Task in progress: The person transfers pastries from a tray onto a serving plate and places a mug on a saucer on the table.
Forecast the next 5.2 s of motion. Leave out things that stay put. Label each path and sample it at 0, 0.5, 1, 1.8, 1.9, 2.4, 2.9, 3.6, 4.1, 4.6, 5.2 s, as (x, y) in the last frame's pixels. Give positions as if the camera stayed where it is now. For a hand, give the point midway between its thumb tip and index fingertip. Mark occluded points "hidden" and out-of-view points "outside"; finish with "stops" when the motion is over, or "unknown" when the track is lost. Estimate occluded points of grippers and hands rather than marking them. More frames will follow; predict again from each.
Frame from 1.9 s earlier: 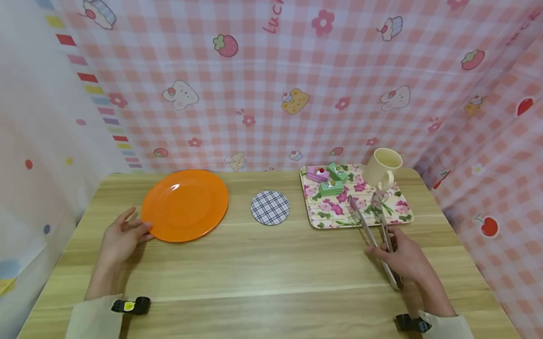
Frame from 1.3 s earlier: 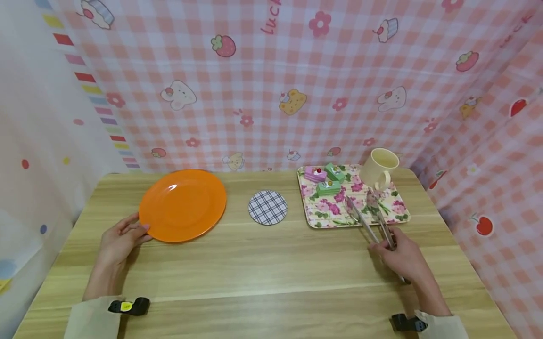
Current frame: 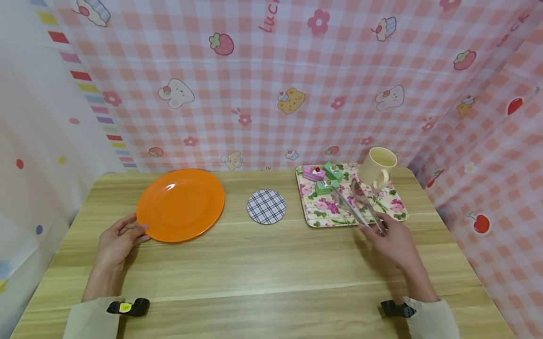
metal serving tongs: (364, 210) (350, 206) (343, 205) (338, 206) (337, 206) (336, 205) (337, 204) (329, 202) (318, 202) (301, 205) (272, 208)
green cake slice: (327, 187) (327, 187) (327, 187) (327, 187) (327, 187) (326, 185) (326, 184) (318, 180) (304, 180) (286, 184) (257, 189)
right hand: (359, 216) (349, 214) (342, 211) (337, 215) (336, 217) (333, 217) (335, 214) (330, 212) (318, 213) (302, 216) (277, 219)

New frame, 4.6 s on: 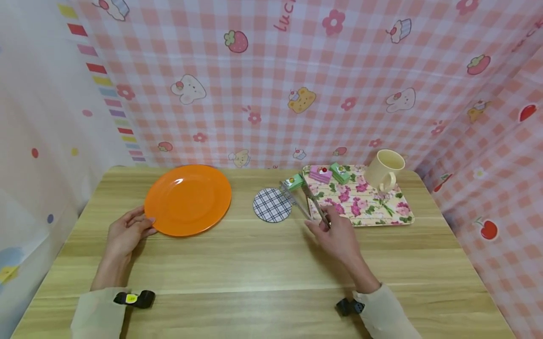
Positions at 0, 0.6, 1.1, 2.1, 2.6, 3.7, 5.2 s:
metal serving tongs: (307, 204) (279, 206) (259, 207) (234, 206) (220, 206) (201, 198) (193, 197)
green cake slice: (294, 183) (265, 187) (243, 189) (217, 188) (205, 189) (184, 185) (178, 183)
right hand: (309, 215) (284, 217) (266, 216) (242, 215) (231, 213) (211, 206) (202, 203)

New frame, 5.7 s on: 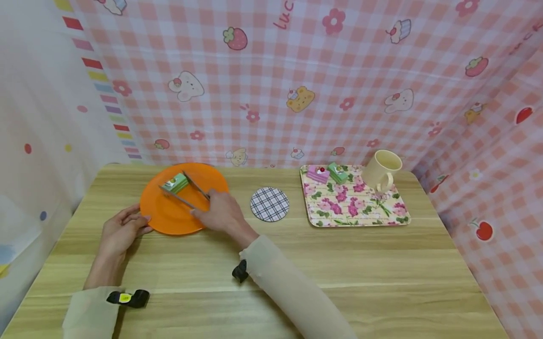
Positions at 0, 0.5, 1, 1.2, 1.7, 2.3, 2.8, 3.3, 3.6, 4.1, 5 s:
metal serving tongs: (191, 197) (197, 196) (203, 199) (206, 200) (214, 203) (232, 203) (247, 198) (264, 191) (272, 189) (288, 185) (326, 181)
right hand: (201, 204) (208, 204) (215, 209) (217, 210) (225, 212) (241, 214) (254, 208) (269, 201) (277, 199) (292, 197) (326, 191)

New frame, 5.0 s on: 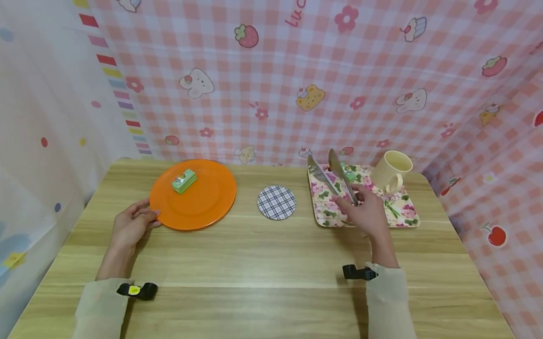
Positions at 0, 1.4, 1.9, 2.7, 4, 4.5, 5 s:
metal serving tongs: (334, 181) (346, 189) (343, 191) (339, 191) (335, 188) (335, 186) (325, 187)
pink cake slice with cherry: (325, 173) (325, 173) (324, 173) (322, 174) (321, 172) (320, 168) (307, 169)
right hand: (334, 191) (346, 196) (345, 201) (344, 202) (338, 197) (336, 196) (326, 198)

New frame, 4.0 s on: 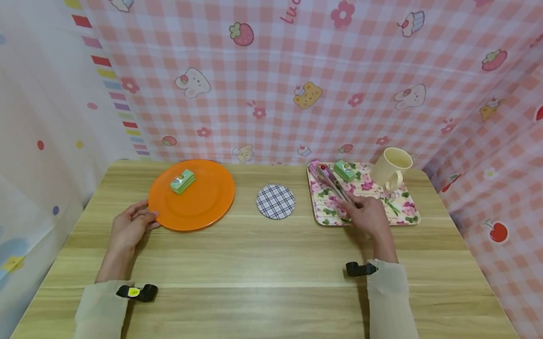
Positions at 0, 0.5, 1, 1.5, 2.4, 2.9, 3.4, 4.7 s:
metal serving tongs: (334, 186) (334, 184) (324, 186) (315, 187) (296, 192) (285, 195) (271, 200) (237, 190)
pink cake slice with cherry: (320, 170) (318, 166) (306, 168) (295, 169) (274, 175) (263, 178) (246, 183) (213, 180)
right hand: (337, 195) (336, 194) (325, 196) (317, 195) (300, 201) (289, 203) (276, 208) (244, 198)

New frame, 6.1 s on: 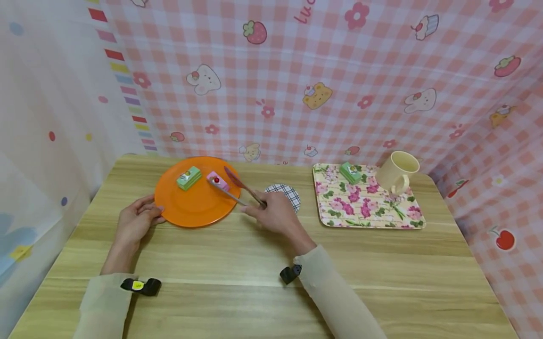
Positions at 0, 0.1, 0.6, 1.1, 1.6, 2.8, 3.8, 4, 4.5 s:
metal serving tongs: (241, 191) (242, 191) (251, 195) (265, 196) (281, 192) (309, 185) (327, 185) (333, 184) (346, 183)
right hand: (246, 202) (248, 202) (255, 205) (270, 204) (284, 201) (310, 193) (328, 194) (334, 192) (346, 193)

